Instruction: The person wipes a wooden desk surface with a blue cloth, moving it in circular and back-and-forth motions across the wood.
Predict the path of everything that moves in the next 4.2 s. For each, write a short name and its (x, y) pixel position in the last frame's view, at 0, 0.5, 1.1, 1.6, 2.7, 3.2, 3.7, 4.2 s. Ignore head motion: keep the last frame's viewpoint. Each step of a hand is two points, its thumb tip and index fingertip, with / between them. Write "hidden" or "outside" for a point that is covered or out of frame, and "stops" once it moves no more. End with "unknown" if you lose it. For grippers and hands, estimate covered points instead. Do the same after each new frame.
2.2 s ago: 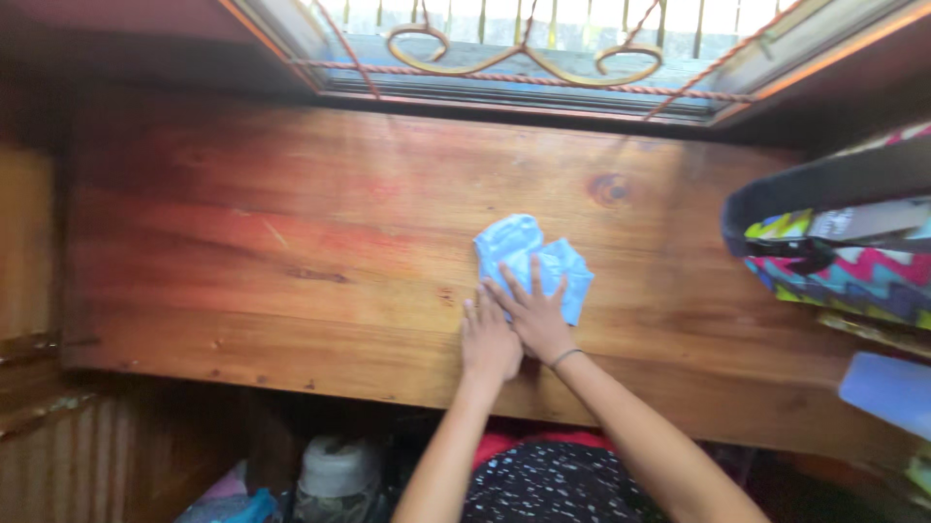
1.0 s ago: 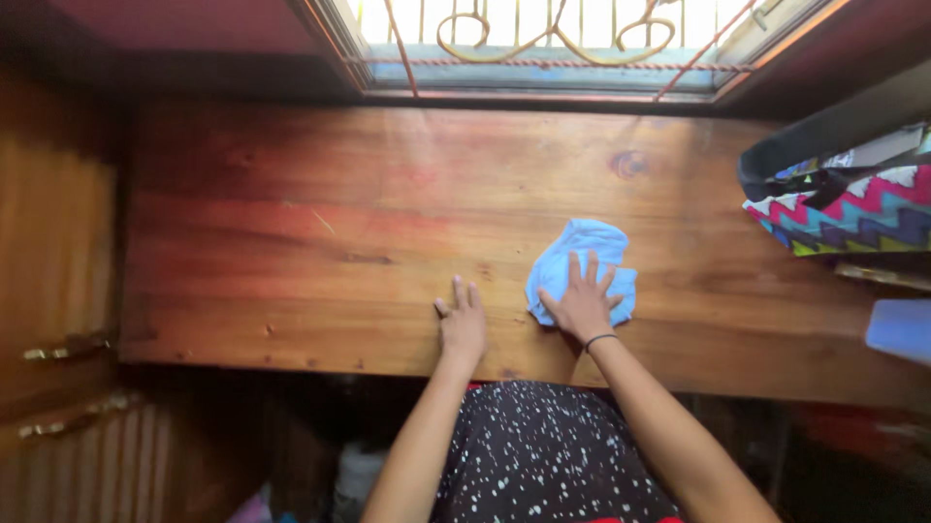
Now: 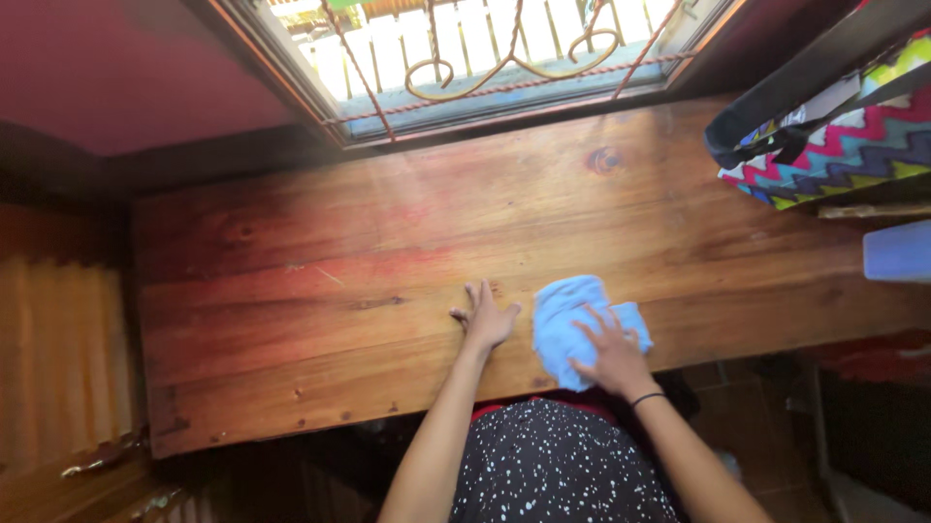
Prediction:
light blue cloth: (585, 331) (597, 280) (589, 254) (573, 278) (531, 318) (586, 296) (586, 260) (606, 268)
left hand: (521, 305)/(480, 281) (537, 364)/(510, 295) (556, 378)/(507, 292) (522, 367)/(491, 281) (512, 305)/(505, 289) (578, 294)/(562, 290) (535, 309)/(511, 292) (524, 323)/(501, 295)
right hand: (571, 363)/(575, 320) (576, 313)/(583, 276) (574, 291)/(577, 256) (568, 306)/(576, 275) (525, 372)/(510, 330) (574, 335)/(565, 302) (561, 294)/(571, 252) (583, 294)/(592, 263)

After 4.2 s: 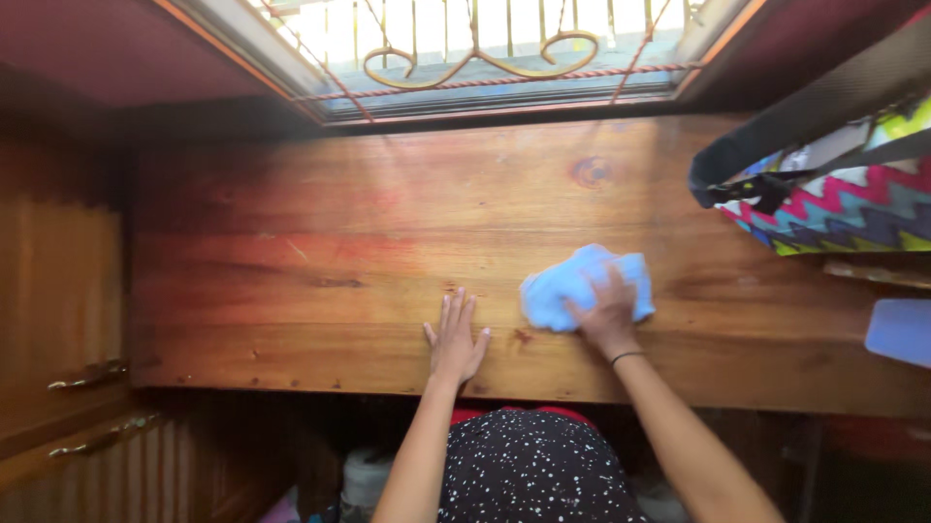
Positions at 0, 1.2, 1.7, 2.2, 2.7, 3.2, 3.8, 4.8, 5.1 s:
light blue cloth: (586, 288) (480, 275) (518, 174) (525, 185) (539, 293) (533, 332) (502, 302) (596, 310) (570, 325)
left hand: (487, 329)/(471, 296) (465, 335)/(457, 265) (496, 245)/(483, 155) (513, 258)/(489, 166) (505, 355)/(506, 276) (485, 370)/(482, 289) (454, 368)/(420, 293) (416, 387)/(378, 307) (497, 386)/(466, 321)
right hand: (558, 310)/(573, 280) (459, 300)/(463, 263) (495, 195)/(498, 156) (505, 208)/(510, 170) (513, 315)/(523, 276) (520, 343)/(529, 305) (489, 329)/(506, 297) (562, 336)/(587, 312) (555, 362)/(569, 330)

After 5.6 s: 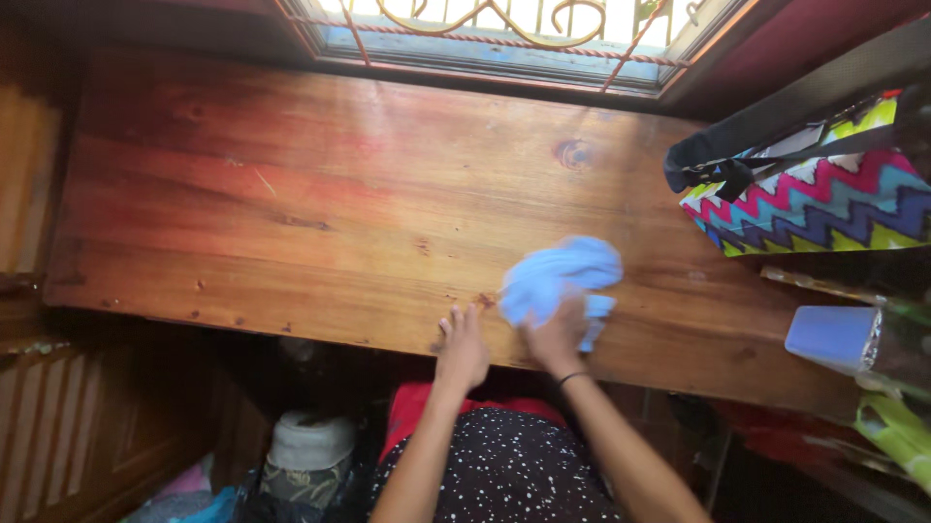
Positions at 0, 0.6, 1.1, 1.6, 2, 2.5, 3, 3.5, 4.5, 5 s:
light blue cloth: (561, 288) (503, 239) (449, 251) (456, 311) (543, 299) (589, 297) (576, 255) (495, 278) (479, 304) (499, 266)
left hand: (481, 344)/(465, 307) (459, 310)/(433, 276) (412, 295)/(393, 266) (416, 309)/(419, 258) (464, 327)/(467, 275) (529, 345)/(515, 299) (463, 311)/(440, 274) (435, 312)/(418, 268) (442, 320)/(426, 273) (432, 341)/(408, 280)
right hand: (531, 314)/(562, 284) (473, 294)/(491, 252) (443, 282)/(455, 255) (450, 338)/(458, 308) (524, 322)/(540, 299) (562, 324)/(581, 303) (534, 282)/(557, 258) (483, 305)/(493, 276) (474, 337)/(476, 298) (482, 300)/(496, 265)

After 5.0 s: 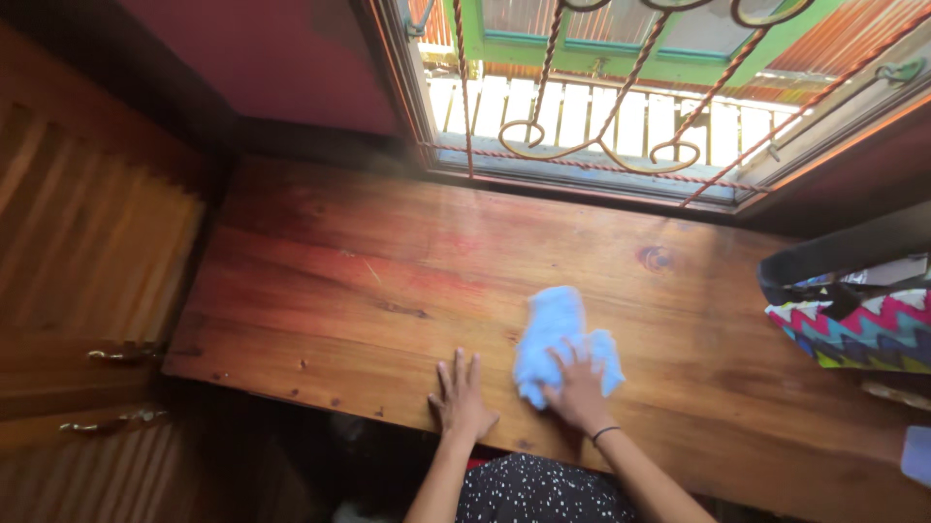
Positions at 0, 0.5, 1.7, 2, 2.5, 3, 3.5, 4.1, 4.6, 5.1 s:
light blue cloth: (563, 347) (529, 317) (639, 357) (563, 348) (583, 292) (490, 258) (570, 363) (672, 371) (669, 322) (669, 343)
left hand: (495, 417)/(475, 354) (465, 407)/(432, 336) (549, 413)/(512, 338) (547, 406)/(509, 338) (488, 370)/(439, 316) (468, 353)/(424, 297) (491, 408)/(472, 326) (527, 412)/(505, 319) (564, 414)/(533, 332) (536, 409)/(512, 327)
right hand: (545, 380)/(560, 346) (509, 362)/(516, 327) (603, 384)/(632, 359) (561, 393)/(567, 355) (548, 311)/(572, 289) (476, 302)/(488, 271) (548, 404)/(565, 371) (629, 391)/(660, 370) (630, 353)/(657, 327) (634, 377)/(667, 357)

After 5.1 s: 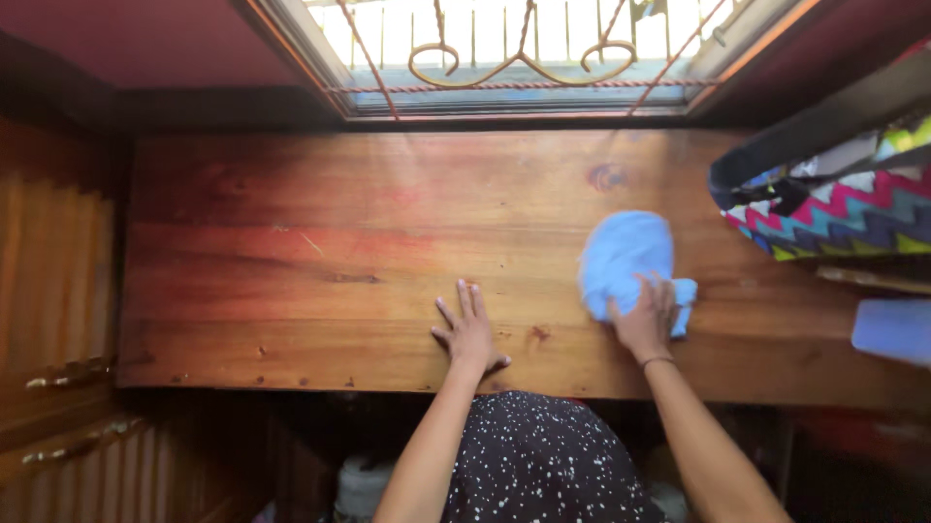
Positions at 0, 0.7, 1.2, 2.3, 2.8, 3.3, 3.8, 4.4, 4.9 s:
light blue cloth: (631, 272) (631, 366) (749, 341) (544, 255) (463, 313) (569, 340) (621, 297) (603, 269) (627, 272)
left hand: (509, 365)/(472, 289) (564, 358)/(574, 318) (577, 395)/(599, 327) (466, 343)/(414, 288) (438, 347)/(386, 288) (507, 388)/(474, 311) (529, 381)/(493, 313) (457, 347)/(410, 288) (472, 347)/(428, 280)
right hand: (602, 312)/(631, 286) (602, 387)/(638, 362) (706, 360)/(747, 345) (522, 287)/(538, 255) (476, 356)/(462, 318) (560, 383)/(567, 346) (586, 322)/(612, 297) (566, 289)/(593, 266) (607, 305)/(630, 282)

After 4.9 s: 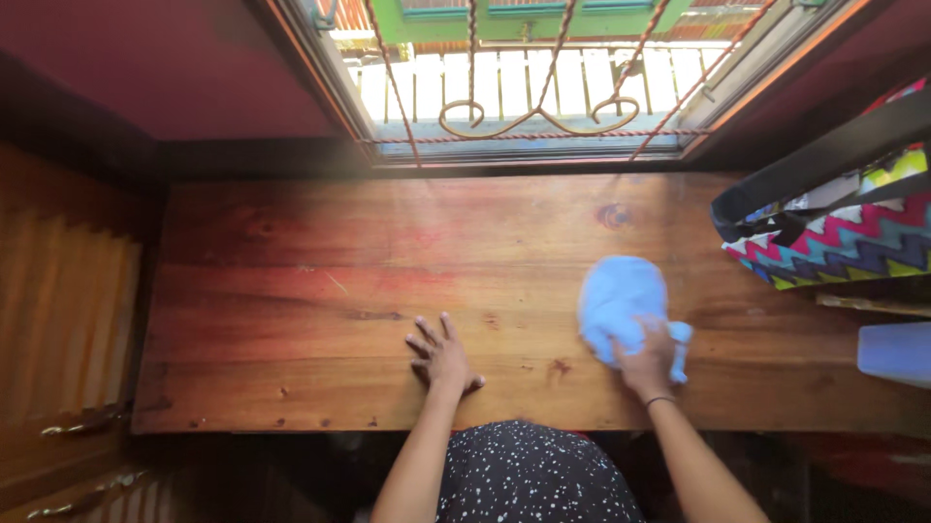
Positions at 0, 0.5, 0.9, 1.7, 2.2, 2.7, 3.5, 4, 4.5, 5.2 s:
light blue cloth: (628, 312) (535, 349) (638, 280) (567, 336) (614, 297) (507, 363) (471, 360) (620, 326) (608, 320) (563, 338)
left hand: (481, 383)/(439, 315) (521, 384)/(478, 321) (514, 390)/(471, 319) (499, 404)/(458, 315) (512, 394)/(473, 333) (483, 360)/(472, 339) (497, 376)/(484, 326) (499, 402)/(489, 347) (506, 372)/(478, 345) (480, 416)/(466, 336)
right hand: (610, 344)/(632, 323) (545, 379)/(543, 340) (598, 299)/(624, 276) (552, 369)/(573, 340) (585, 317)/(620, 281) (512, 386)/(514, 353) (483, 368)/(486, 325) (597, 333)/(612, 310) (579, 351)/(581, 314) (541, 354)/(539, 323)

